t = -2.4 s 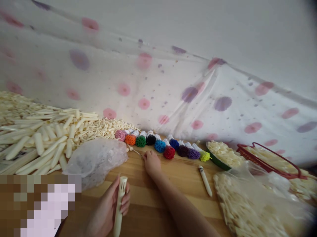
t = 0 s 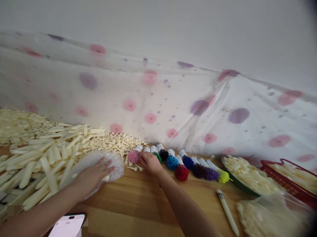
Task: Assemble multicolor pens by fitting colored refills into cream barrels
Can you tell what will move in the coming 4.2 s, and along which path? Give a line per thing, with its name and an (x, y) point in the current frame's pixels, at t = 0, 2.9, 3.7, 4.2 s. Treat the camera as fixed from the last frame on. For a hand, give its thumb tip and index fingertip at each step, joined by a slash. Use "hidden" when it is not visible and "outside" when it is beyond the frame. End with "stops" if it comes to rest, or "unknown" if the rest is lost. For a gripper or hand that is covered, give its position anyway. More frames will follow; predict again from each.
cream slotted pen barrel: (99, 180) hidden outside outside
pink-tipped refill: hidden (152, 160) (177, 227) (172, 234)
left hand: (95, 178)/(115, 169) (135, 156)/(133, 151) (152, 234)/outside outside
right hand: (138, 160)/(138, 156) (157, 161)/(153, 161) (192, 211)/(193, 209) (183, 217)/(185, 219)

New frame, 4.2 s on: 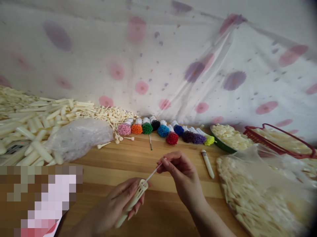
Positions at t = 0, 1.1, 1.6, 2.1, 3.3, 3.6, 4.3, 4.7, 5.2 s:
cream slotted pen barrel: (132, 203) (138, 195) (137, 193) (138, 194) (129, 186) (130, 187) (131, 187) (130, 187) (133, 188)
pink-tipped refill: (154, 172) hidden (145, 197) (144, 197) (143, 175) (144, 175) hidden hidden hidden
left hand: (138, 182)/(148, 188) (140, 197)/(147, 189) (140, 193)/(146, 185) (140, 194)/(147, 186) (136, 186)/(138, 179) (137, 187)/(139, 180) stops

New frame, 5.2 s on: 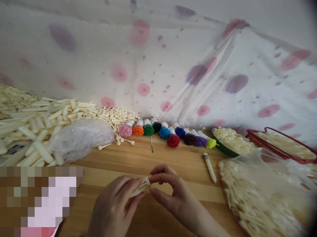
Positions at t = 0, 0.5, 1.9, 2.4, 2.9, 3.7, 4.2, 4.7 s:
cream slotted pen barrel: (135, 191) (136, 191) (123, 175) (124, 175) (118, 172) (113, 182) (129, 185) (137, 196)
orange-tipped refill: hidden hidden hidden hidden (136, 139) (141, 175) (159, 174) (163, 206)
left hand: (139, 190)/(142, 182) (139, 188)/(143, 182) (125, 173)/(127, 167) (127, 174)/(128, 169) (120, 170)/(122, 166) (129, 172)/(123, 171) (139, 184)/(137, 180) (139, 196)/(146, 190)

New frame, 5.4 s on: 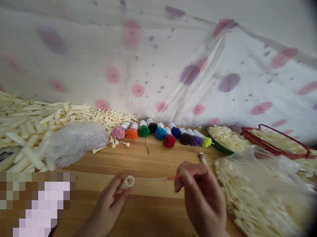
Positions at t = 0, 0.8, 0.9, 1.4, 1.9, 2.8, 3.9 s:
cream slotted pen barrel: (125, 184) (164, 184) (162, 182) (136, 182) (137, 181) (134, 177) (149, 176)
orange-tipped refill: (158, 178) (198, 148) (199, 149) (185, 169) (182, 169) (148, 192) (179, 157)
left hand: (127, 187)/(130, 181) (164, 182)/(167, 184) (158, 182)/(166, 183) (164, 184)/(157, 183) (164, 184)/(157, 184) (159, 174)/(154, 169) (156, 179)/(156, 182)
right hand: (186, 174)/(185, 181) (221, 137)/(219, 141) (221, 138)/(219, 142) (210, 150)/(206, 155) (206, 149)/(203, 154) (158, 160)/(161, 168) (203, 144)/(199, 148)

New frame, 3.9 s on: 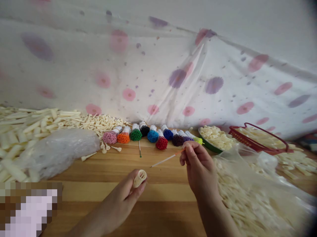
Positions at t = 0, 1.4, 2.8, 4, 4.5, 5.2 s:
cream slotted pen barrel: (138, 180) (134, 194) (133, 179) (132, 178) (135, 181) (133, 181)
orange-tipped refill: (166, 159) (148, 203) (145, 180) (146, 173) (140, 178) (137, 179)
left hand: (145, 184)/(146, 187) (142, 193)/(146, 192) (136, 181)/(144, 170) (130, 179)/(141, 165) (125, 183)/(140, 162) (123, 183)/(138, 162)
right hand: (188, 145)/(185, 149) (157, 210)/(162, 211) (153, 180)/(148, 181) (156, 175)/(148, 175) (146, 178)/(141, 185) (143, 179)/(139, 185)

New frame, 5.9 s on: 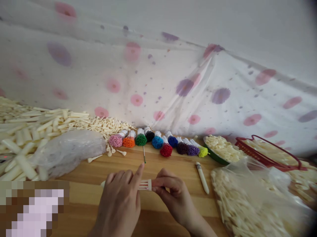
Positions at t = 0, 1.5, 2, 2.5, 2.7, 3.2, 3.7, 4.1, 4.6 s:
cream slotted pen barrel: (139, 185) (136, 182) (135, 182) (136, 182) (136, 182) (136, 181) (136, 180) (133, 176) (127, 168)
orange-tipped refill: (145, 184) (143, 182) (142, 181) (142, 181) (142, 181) (141, 180) (140, 179) (134, 164) (130, 156)
left hand: (128, 186)/(143, 166) (129, 180)/(143, 163) (127, 180)/(142, 164) (128, 181)/(142, 164) (127, 180)/(142, 164) (127, 180)/(141, 165) (131, 183)/(141, 165) (141, 169)/(142, 163) (137, 162)/(135, 158)
right hand: (152, 184)/(146, 189) (150, 183)/(149, 185) (147, 181)/(146, 185) (149, 184)/(149, 183) (149, 182)/(148, 184) (148, 180)/(148, 186) (154, 174)/(150, 177) (158, 163)/(156, 166) (142, 159)/(145, 157)

